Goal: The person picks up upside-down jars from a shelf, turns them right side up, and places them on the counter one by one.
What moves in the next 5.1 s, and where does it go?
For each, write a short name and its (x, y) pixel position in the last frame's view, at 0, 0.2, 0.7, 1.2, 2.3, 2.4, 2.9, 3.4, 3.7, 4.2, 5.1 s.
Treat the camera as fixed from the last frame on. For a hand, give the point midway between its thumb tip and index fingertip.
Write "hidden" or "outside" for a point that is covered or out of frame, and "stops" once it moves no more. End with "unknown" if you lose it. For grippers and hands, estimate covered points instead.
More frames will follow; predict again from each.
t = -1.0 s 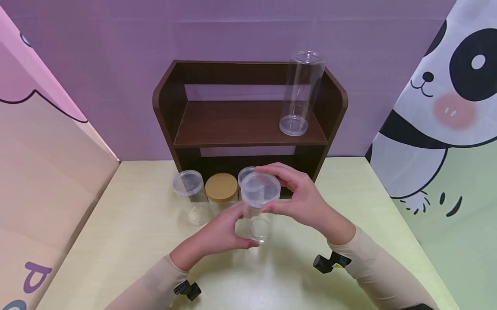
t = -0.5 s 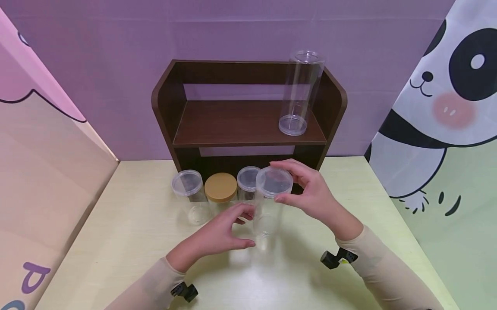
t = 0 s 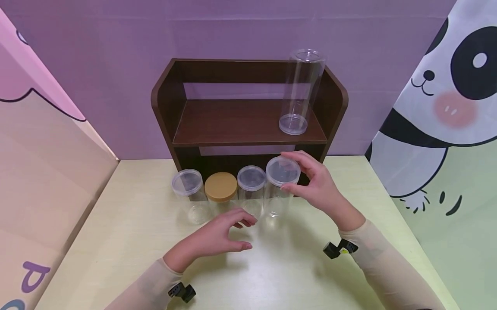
left hand: (248, 232) (247, 233) (246, 234) (247, 234) (247, 233) (247, 233) (247, 233) (249, 234) (249, 234) (253, 234) (272, 130)
right hand: (274, 171) (274, 169) (273, 171) (271, 177) (274, 176) (276, 175) (305, 160) (323, 136) (317, 129) stops

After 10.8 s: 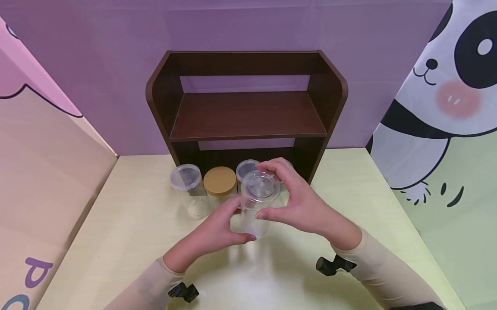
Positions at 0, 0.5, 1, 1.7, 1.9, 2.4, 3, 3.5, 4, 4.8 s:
clear plastic jar with translucent lid: (258, 207) (261, 206) (265, 204) (261, 190) (257, 189) (259, 190) (250, 189) (258, 205) stops
left hand: (249, 217) (254, 217) (252, 218) (223, 192) (217, 190) (216, 187) (221, 174) (253, 185) (256, 187) (251, 187)
right hand: (249, 190) (249, 188) (257, 183) (288, 183) (285, 187) (283, 190) (266, 206) (251, 213) stops

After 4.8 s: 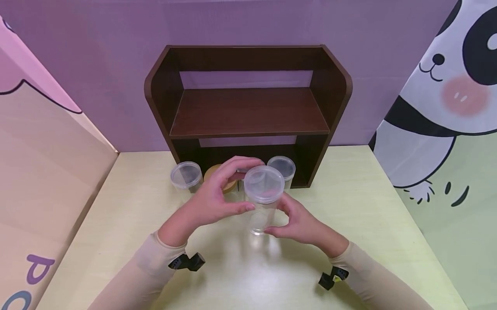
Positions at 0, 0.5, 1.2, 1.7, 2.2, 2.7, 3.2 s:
clear plastic jar with translucent lid: (262, 202) (274, 204) (299, 200) (310, 189) (309, 184) (307, 184) (304, 185)
left hand: (252, 185) (237, 182) (225, 176) stops
right hand: (254, 210) (268, 211) (293, 205) (301, 195) (300, 190) (298, 193) (295, 195)

